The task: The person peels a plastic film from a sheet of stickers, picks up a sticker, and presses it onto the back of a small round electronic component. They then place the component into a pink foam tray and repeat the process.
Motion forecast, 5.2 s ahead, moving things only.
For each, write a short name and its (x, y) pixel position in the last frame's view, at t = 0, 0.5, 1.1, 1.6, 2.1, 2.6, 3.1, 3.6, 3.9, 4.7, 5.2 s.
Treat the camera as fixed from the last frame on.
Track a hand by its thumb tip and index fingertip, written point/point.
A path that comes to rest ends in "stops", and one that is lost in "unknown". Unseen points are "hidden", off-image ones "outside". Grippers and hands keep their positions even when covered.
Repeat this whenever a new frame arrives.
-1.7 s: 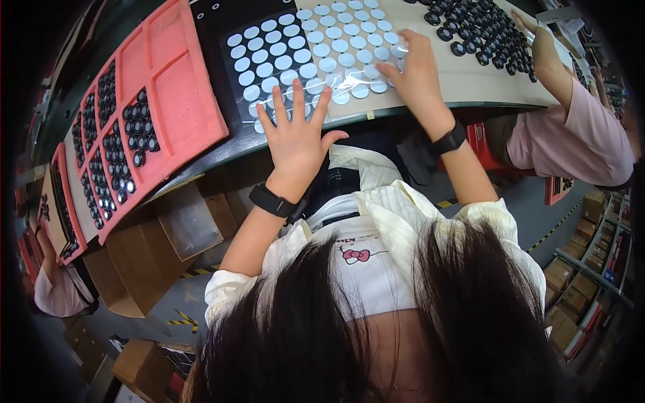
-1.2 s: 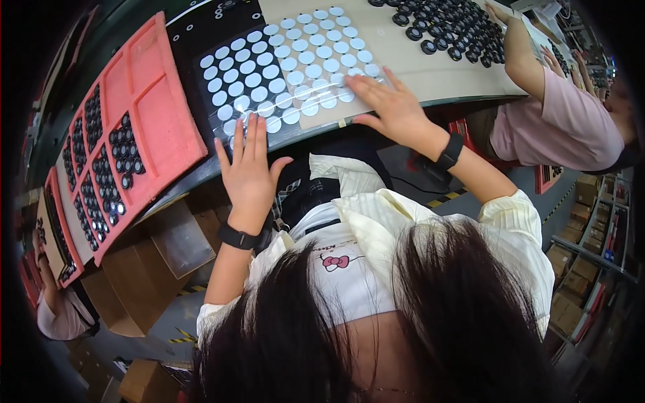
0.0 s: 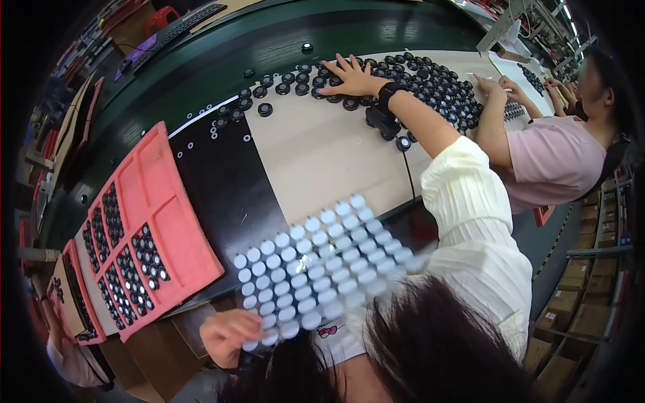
clear sheet of round stickers: (322, 270) (322, 278) (320, 282) (326, 284) (326, 241) (312, 224) (309, 229) (302, 219) (307, 217) (309, 217) (318, 208)
bunch of round black components: (328, 83) (286, 103) (257, 123) (257, 128) (256, 136) stops
round black logo sticker 1: hidden hidden hidden hidden hidden (311, 170) (311, 170) (311, 170) (311, 170) (308, 169) (328, 130)
round black logo sticker 2: hidden hidden hidden hidden hidden (299, 179) (295, 180) (295, 178) (293, 151) (278, 133) hidden
left hand: (242, 342)/(241, 338) (249, 340)/(243, 334) (238, 339)/(239, 335) (242, 344)/(244, 340) (187, 210)/(202, 210) (293, 264)/(286, 229) (265, 173)/(247, 173) (268, 175)/(243, 177) (267, 176)/(242, 178) (265, 171)/(242, 176) (290, 149)/(279, 134)
right hand: (322, 94)/(324, 64) (285, 134)/(284, 101) (340, 148)/(332, 104) unknown

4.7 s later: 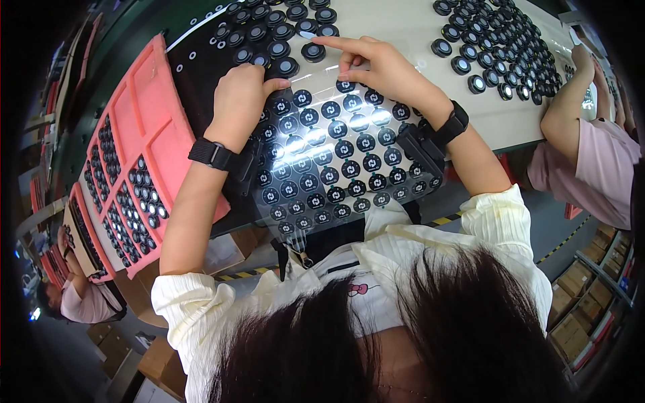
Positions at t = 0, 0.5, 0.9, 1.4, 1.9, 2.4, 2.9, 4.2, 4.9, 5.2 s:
clear sheet of round stickers: (341, 153) (357, 147) stops
round black component 1: hidden hidden (338, 70) (323, 94) (313, 94) (304, 91) (305, 133) (221, 156) (213, 176) (212, 170)
round black component 2: hidden hidden hidden hidden hidden hidden hidden (259, 108) (256, 132) (251, 130)
round black logo sticker 1: (346, 85) (389, 39) (390, 59) (344, 100) (321, 97) (305, 95) (307, 134) hidden hidden hidden
round black logo sticker 2: (307, 35) hidden hidden hidden hidden hidden hidden (307, 122) (238, 161) (249, 136)
left hand: (287, 82)/(256, 88) (323, 57)/(309, 37) (342, 96)/(328, 43) (313, 113)/(283, 59) (305, 113)/(285, 62) (306, 114)/(282, 62) (296, 142)/(281, 100) (266, 130)/(231, 74) (272, 148)/(232, 95) (262, 144)/(225, 93)
right hand: (347, 76)/(316, 45) (399, 40)/outside (424, 77)/outside (358, 93)/outside (329, 76)/outside (310, 79)/outside (351, 91)/(361, 3) (303, 73)/(301, 74) (242, 138)/(248, 127) (234, 120)/(243, 123)

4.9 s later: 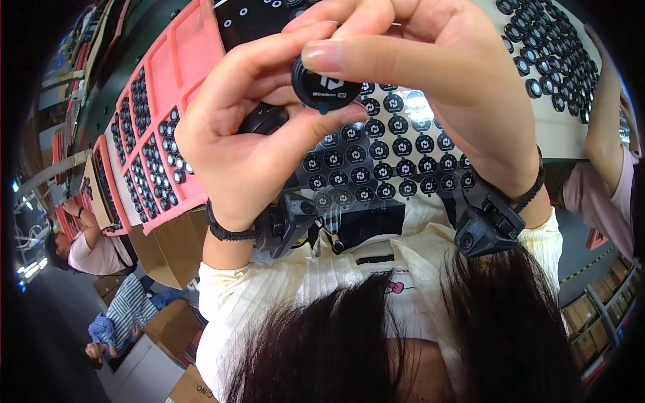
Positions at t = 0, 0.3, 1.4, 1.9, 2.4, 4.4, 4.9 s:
round black component 1: (264, 121) (262, 117) (248, 125) hidden hidden hidden (179, 188)
round black component 2: (324, 81) (322, 75) (298, 79) (305, 150) (171, 197) (189, 177) (189, 177)
round black logo sticker 2: (331, 83) (323, 76) (294, 83) hidden hidden hidden hidden
left hand: (338, 102)/(304, 34) (325, 97)/(291, 36) (317, 97)/(266, 33) (314, 146)/(310, 97) (182, 195)/(171, 184) (183, 183)/(176, 184) (184, 191)/(173, 183)
right hand: (328, 67)/(334, 59) (312, 52)/(320, 60) (297, 45)/(307, 55) (323, 119)/(345, 5) (467, 81)/(479, 36) (457, 90)/(456, 58) (466, 89)/(465, 61)

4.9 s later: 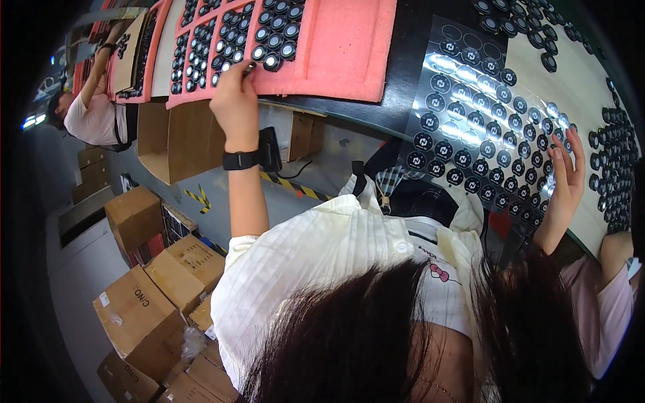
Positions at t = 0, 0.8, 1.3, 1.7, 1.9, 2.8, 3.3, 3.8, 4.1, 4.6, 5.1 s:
round black component 3: hidden hidden hidden (483, 26) (483, 26) (507, 49) (516, 70) (522, 70) (530, 79) (548, 87) (571, 100)
round black logo sticker 3: hidden hidden hidden (492, 74) (494, 75) (559, 88) (536, 61) (552, 69) (585, 110) (583, 122) (574, 104)
left hand: (252, 74)/(245, 60) (248, 81)/(242, 74) (464, 24)/(444, 6) (461, 38)/(443, 18) (473, 39)/(464, 13) (510, 70)/(514, 26) (509, 61)/(515, 33) (509, 78)/(512, 36) (516, 84)/(526, 38) unknown
right hand: (560, 151)/(569, 132) (559, 137)/(568, 112) (502, 64)/(504, 62) (499, 68)/(502, 67) (499, 74)/(499, 72) (570, 85)/(566, 85) (551, 55)/(535, 47) (570, 67)/(556, 61) (601, 102)/(587, 97) (598, 111)/(586, 114) (592, 93)/(576, 93)

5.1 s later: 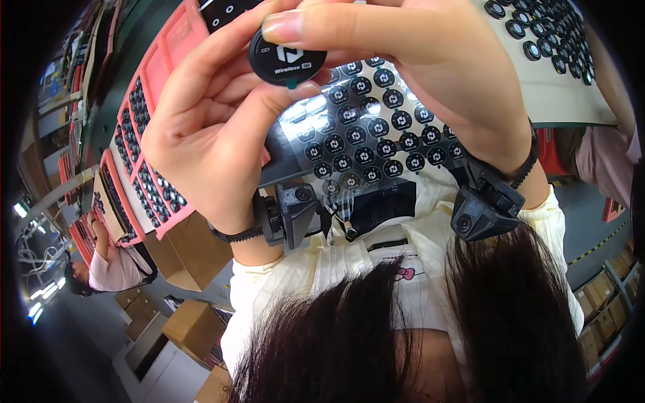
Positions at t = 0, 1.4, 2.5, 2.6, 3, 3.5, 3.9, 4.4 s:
clear sheet of round stickers: (368, 121) (368, 121) (368, 121) (368, 121) (368, 121) (366, 104) (370, 103) (373, 101)
round black component 3: (287, 55) (187, 181) hidden hidden hidden hidden hidden hidden
round black logo sticker 5: hidden (311, 61) (311, 61) (311, 61) (325, 55) (289, 45) (254, 28) (248, 29)
right hand: (281, 16)/(291, 35) (415, 87)/(417, 26) (373, 60)/(350, 29) (343, 52)/(330, 38) (323, 45)/(326, 40) (303, 46)/(293, 37) (307, 62)/(271, 28) (304, 61)/(264, 28)

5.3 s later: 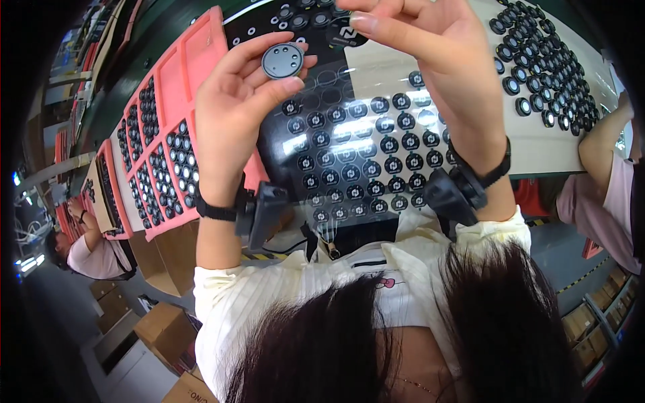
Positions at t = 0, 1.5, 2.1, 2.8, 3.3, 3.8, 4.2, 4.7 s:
round black component 4: (283, 61) (273, 127) (277, 53) (268, 97) (262, 145) (249, 159) (244, 150) (232, 158)
round black component 5: hidden hidden (299, 25) (311, 23) (304, 108) (295, 115) (286, 111) (279, 111)
round black logo sticker 4: (346, 33) (272, 138) hidden hidden hidden hidden hidden hidden
round black logo sticker 5: hidden hidden (430, 57) (415, 100) (331, 129) (299, 144) (287, 115) (285, 132)
left hand: (300, 77)/(290, 38) (300, 142)/(243, 98) (275, 50)/(283, 43) (312, 25)/(312, 11) (320, 125)/(287, 70) (305, 130)/(267, 89) (305, 119)/(258, 76) (292, 123)/(246, 80)
right hand: (369, 43)/outside (352, 130)/(389, 37) (434, 100)/(452, 54) (430, 105)/(441, 104) (343, 119)/(340, 117) (303, 121)/(308, 130) (292, 108)/(298, 112) (296, 86)/(309, 101)

